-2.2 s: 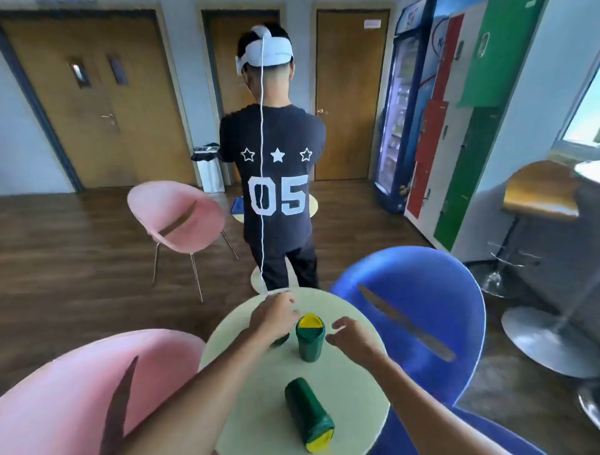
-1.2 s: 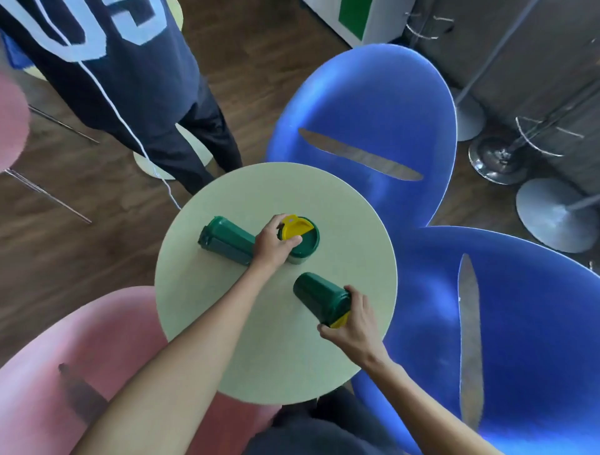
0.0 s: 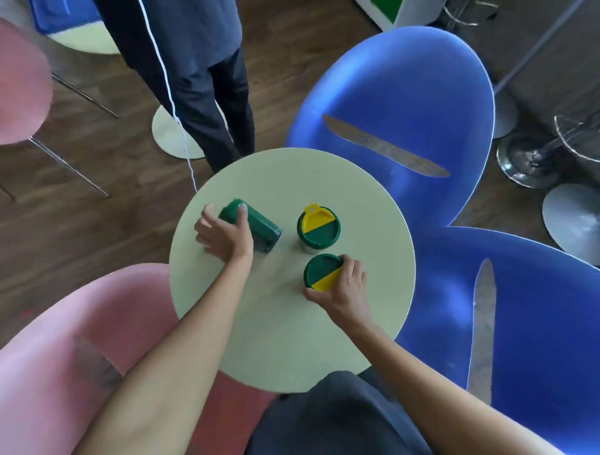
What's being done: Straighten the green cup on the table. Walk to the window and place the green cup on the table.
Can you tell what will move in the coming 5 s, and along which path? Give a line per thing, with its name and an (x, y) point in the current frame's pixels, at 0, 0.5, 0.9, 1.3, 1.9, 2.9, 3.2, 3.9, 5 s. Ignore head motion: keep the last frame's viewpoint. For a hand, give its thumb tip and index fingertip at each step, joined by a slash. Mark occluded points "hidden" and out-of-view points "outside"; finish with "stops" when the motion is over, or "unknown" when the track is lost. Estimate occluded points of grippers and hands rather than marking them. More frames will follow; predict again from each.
green cup with yellow lid flap: (324, 275) (324, 273) (323, 274) (324, 277) (318, 275) (404, 360) hidden hidden hidden
green cup with yellow lid flap: (252, 226) (255, 228) (275, 250) (277, 250) (276, 249) (372, 349) hidden hidden hidden
left hand: (242, 206)/(213, 210) (264, 215)/(235, 209) (291, 263)/(268, 247) (276, 253)/(267, 232) (276, 253)/(267, 231) outside outside outside outside
right hand: (303, 289)/(339, 257) (302, 287)/(337, 255) (302, 289)/(338, 256) (307, 298)/(340, 257) (298, 294)/(333, 252) outside outside outside outside

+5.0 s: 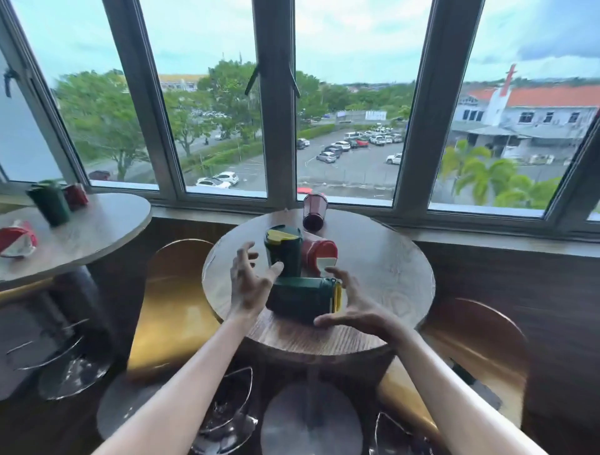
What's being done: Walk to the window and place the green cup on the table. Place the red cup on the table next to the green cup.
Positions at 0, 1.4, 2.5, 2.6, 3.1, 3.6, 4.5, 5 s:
green cup with yellow lid flap: (304, 297) (321, 265) (327, 264) stops
red cup with white lid flap: (320, 256) (320, 256) (320, 256) (320, 256) (313, 236) (332, 224) stops
left hand: (282, 265)/(259, 245) (289, 280)/(277, 255) (291, 279)/(278, 251) stops
right hand: (316, 323)/(324, 272) (302, 287)/(329, 256) (345, 264)/(351, 253) (349, 240)/(352, 241) (333, 243)/(333, 243) (311, 219)/(328, 211) (326, 218)/(329, 210) (329, 221)/(331, 211)

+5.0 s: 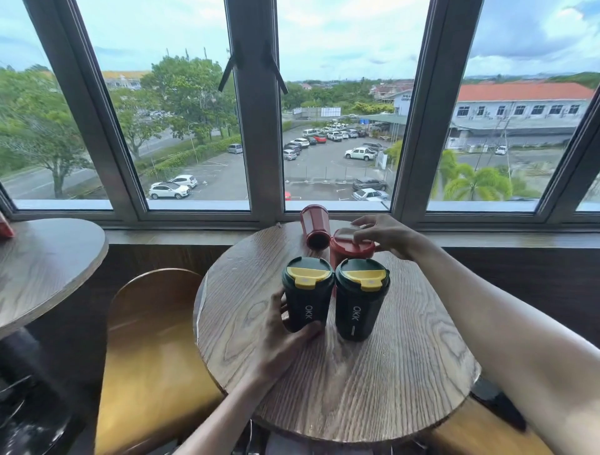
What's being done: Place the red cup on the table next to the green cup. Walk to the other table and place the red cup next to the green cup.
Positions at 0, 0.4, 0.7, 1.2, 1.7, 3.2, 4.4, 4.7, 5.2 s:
red cup with white lid flap: (352, 248) (349, 248) (350, 246) (353, 235) (352, 238) (354, 240) hidden hidden hidden
red cup with white lid flap: (316, 227) (316, 227) (316, 227) (317, 226) (310, 231) (308, 244) hidden hidden hidden
left hand: (323, 325)/(297, 290) (292, 307)/(280, 279) (277, 245)/(281, 240) (326, 216)/(311, 232) (321, 247)/(306, 229) (312, 241)/(312, 232) outside outside outside
right hand: (353, 243)/(349, 229) (349, 243)/(344, 231) (348, 238)/(340, 227) (347, 240)/(340, 230) (347, 239)/(338, 232) (350, 244)/(347, 241) (19, 269)/(11, 265) outside outside

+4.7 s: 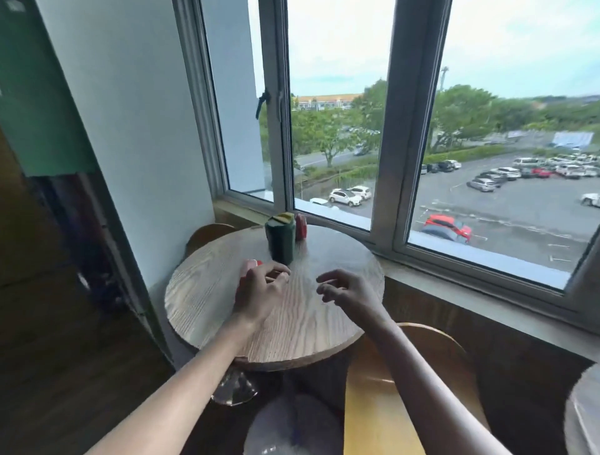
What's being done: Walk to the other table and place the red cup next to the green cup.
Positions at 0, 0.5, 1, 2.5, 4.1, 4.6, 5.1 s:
red cup with white lid flap: (255, 265) (255, 265) (239, 277) (255, 249) (252, 246) (273, 255) (275, 255)
red cup with white lid flap: (300, 227) (300, 227) (300, 227) (300, 227) (254, 244) (257, 246) (261, 248)
left hand: (285, 272)/(292, 274) (249, 241)/(254, 241) (268, 238)/(278, 216) (270, 240)/(278, 215) (241, 249)/(244, 229) unknown
right hand: (324, 289)/(319, 283) (279, 253)/(279, 250) (240, 281)/(252, 271) (243, 239)/(282, 234) (247, 229)/(286, 236) (255, 272)/(281, 257) (256, 273)/(286, 257)

